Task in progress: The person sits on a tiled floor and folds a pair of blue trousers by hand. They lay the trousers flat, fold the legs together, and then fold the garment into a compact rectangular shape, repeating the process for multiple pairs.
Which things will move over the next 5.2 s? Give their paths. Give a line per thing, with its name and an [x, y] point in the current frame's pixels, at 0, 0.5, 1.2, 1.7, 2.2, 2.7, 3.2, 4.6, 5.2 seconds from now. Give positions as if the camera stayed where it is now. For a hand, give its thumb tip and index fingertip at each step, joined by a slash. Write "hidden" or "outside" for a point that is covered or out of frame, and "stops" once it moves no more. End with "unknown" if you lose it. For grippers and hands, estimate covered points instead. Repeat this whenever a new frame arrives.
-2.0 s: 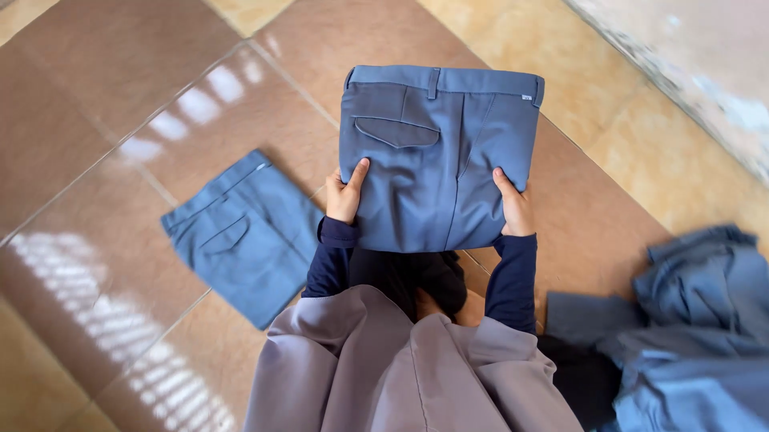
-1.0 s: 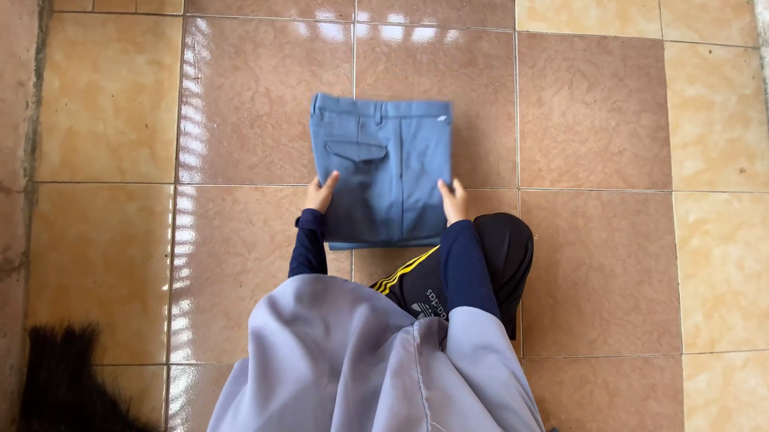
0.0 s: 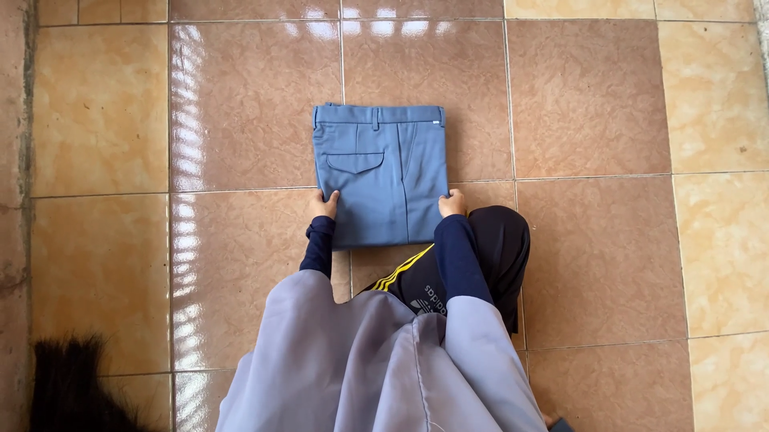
left hand: [338, 188]/[330, 191] [339, 185]/[323, 182] [378, 192]/[358, 168] [378, 193]/[358, 168] [389, 193]/[372, 169] [483, 189]/[475, 157] [588, 269]/[600, 235] outside outside
right hand: [442, 195]/[449, 190] [443, 194]/[455, 186] [406, 193]/[420, 172] [407, 193]/[421, 172] [416, 193]/[428, 173] [508, 196]/[538, 178] [610, 288]/[648, 288] outside outside

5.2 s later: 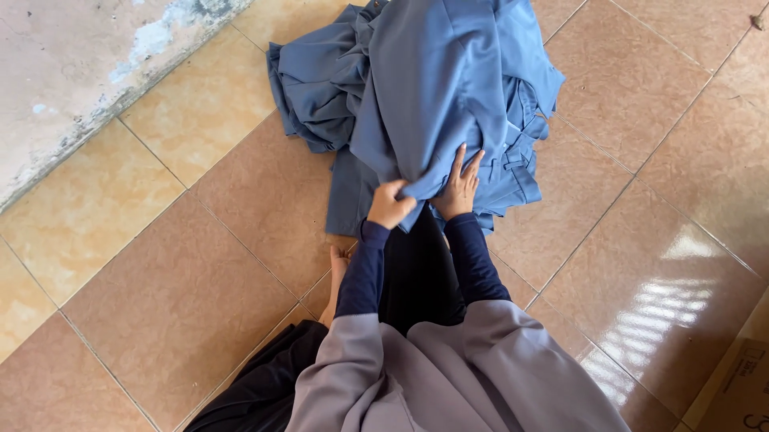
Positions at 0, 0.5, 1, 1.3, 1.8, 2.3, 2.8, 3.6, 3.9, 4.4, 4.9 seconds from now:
blue trousers: [435, 102] [434, 140] [418, 149] [417, 178] [405, 215] [373, 214] [264, 258] [252, 260] [239, 273] [250, 261] [250, 258]
left hand: [414, 203]/[417, 192] [373, 168]/[358, 162] [370, 181]/[367, 172] [367, 181]/[361, 169] [360, 190]/[350, 173] [306, 218]/[298, 205] [199, 302]/[197, 309] [239, 325]/[226, 316] [177, 369]/[148, 371] [260, 330]/[223, 327] [258, 340]/[228, 320]
right hand: [426, 199]/[464, 144] [412, 190]/[421, 168] [481, 160]/[473, 153] [484, 136]/[465, 134] [416, 171]/[410, 176] [355, 184]/[358, 194] [225, 245]/[215, 240] [268, 289]/[267, 252] [274, 292]/[281, 265] [291, 256]/[297, 242] [293, 296]/[294, 279]

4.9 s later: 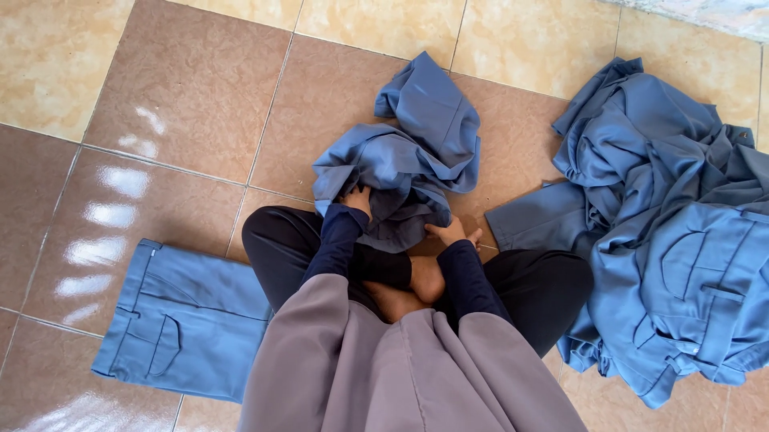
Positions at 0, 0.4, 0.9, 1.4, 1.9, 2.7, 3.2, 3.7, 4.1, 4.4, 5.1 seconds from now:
blue trousers: [402, 156] [405, 156] [409, 165] [412, 161] [418, 148] [412, 149] [401, 148] [398, 150] [400, 152] [399, 152] [450, 125]
left hand: [368, 215]/[370, 180] [326, 161]/[340, 138] [325, 152]/[346, 130] [362, 149]/[368, 137] [391, 176]/[398, 140] [354, 151]/[371, 133] [334, 144]/[351, 127] [325, 147]/[338, 149] [323, 148]/[334, 149] [310, 146]/[319, 144] [287, 112]/[297, 124]
right hand: [424, 224]/[434, 215] [483, 195]/[484, 188] [512, 210]/[510, 205] [428, 212]/[422, 207] [398, 161]/[409, 151] [414, 184]/[416, 164] [423, 168]/[424, 165] [413, 188]/[415, 149] [428, 186]/[434, 170] [447, 170]/[454, 162] [582, 143]/[589, 130]

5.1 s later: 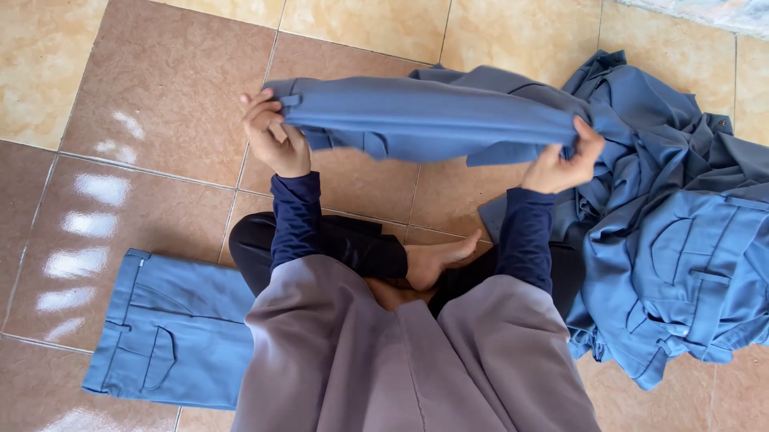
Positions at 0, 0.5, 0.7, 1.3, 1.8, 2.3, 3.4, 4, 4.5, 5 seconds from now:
blue trousers: [439, 118] [399, 143] [398, 141] [402, 143] [376, 136] [410, 162] [374, 128] [349, 126] [297, 128] [297, 130]
left hand: [272, 110]/[283, 121] [352, 190]/[349, 181] [406, 212]/[404, 202] [359, 163]/[359, 159] [341, 113]/[347, 121] [289, 120]/[265, 103] [323, 167]/[303, 143] [325, 170]/[323, 148] [332, 190]/[335, 157] [346, 188]/[346, 174]
right hand: [568, 132]/[575, 118] [422, 207]/[428, 201] [426, 196]/[432, 190] [422, 197]/[437, 192] [441, 203]/[447, 195] [569, 177]/[575, 169] [452, 201]/[453, 191] [485, 197]/[487, 196] [462, 177]/[480, 167] [451, 184]/[460, 183]

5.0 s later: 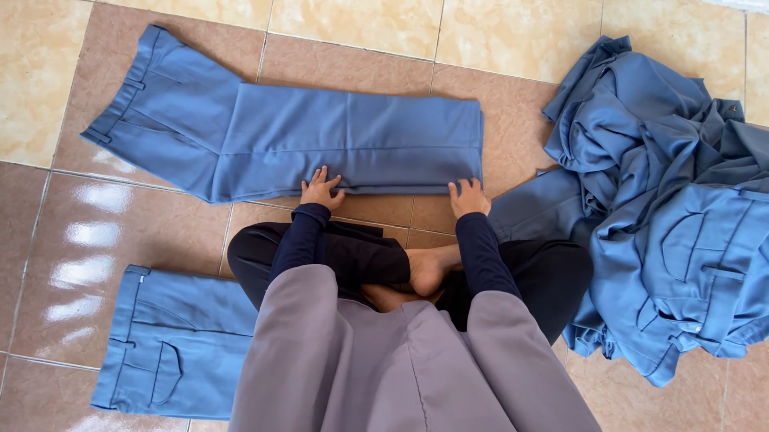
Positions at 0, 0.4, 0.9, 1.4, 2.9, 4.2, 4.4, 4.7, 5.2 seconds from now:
blue trousers: [288, 134] [290, 137] [291, 138] [293, 138] [315, 135] [338, 144] [342, 148] [340, 149] [331, 149]
left hand: [342, 191]/[342, 176] [342, 190]/[340, 188] [342, 195]/[339, 192] [348, 193]/[342, 191] [351, 198]/[350, 194] [384, 207]/[381, 207] [402, 213]/[400, 212] [417, 212]/[416, 208] [429, 172]/[421, 175]
right hand: [449, 183]/[458, 181] [467, 188]/[469, 182] [476, 196]/[479, 195] [480, 192]/[490, 185] [512, 196]/[520, 200] [534, 176]/[542, 172] [515, 175]/[524, 167] [470, 188]/[472, 178] [424, 191]/[424, 182]

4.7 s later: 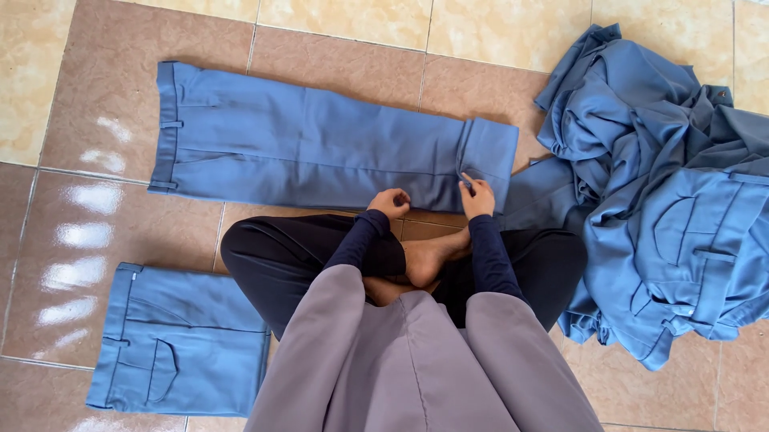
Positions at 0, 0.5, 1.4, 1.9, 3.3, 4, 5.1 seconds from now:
blue trousers: [330, 144] [321, 145] [303, 141] [297, 140] [401, 149] [414, 149] [379, 147]
left hand: [409, 206]/[408, 202] [420, 166]/[412, 169] [322, 155]/[320, 144] [309, 166]/[298, 155] [333, 171]/[302, 159] [340, 173]/[312, 160] [389, 164]/[400, 158]
right hand: [461, 181]/[462, 171] [415, 185]/[415, 175] [432, 204]/[444, 170] [425, 190]/[426, 183] [531, 189]/[548, 188] [553, 166]/[561, 169] [397, 191]/[415, 159]

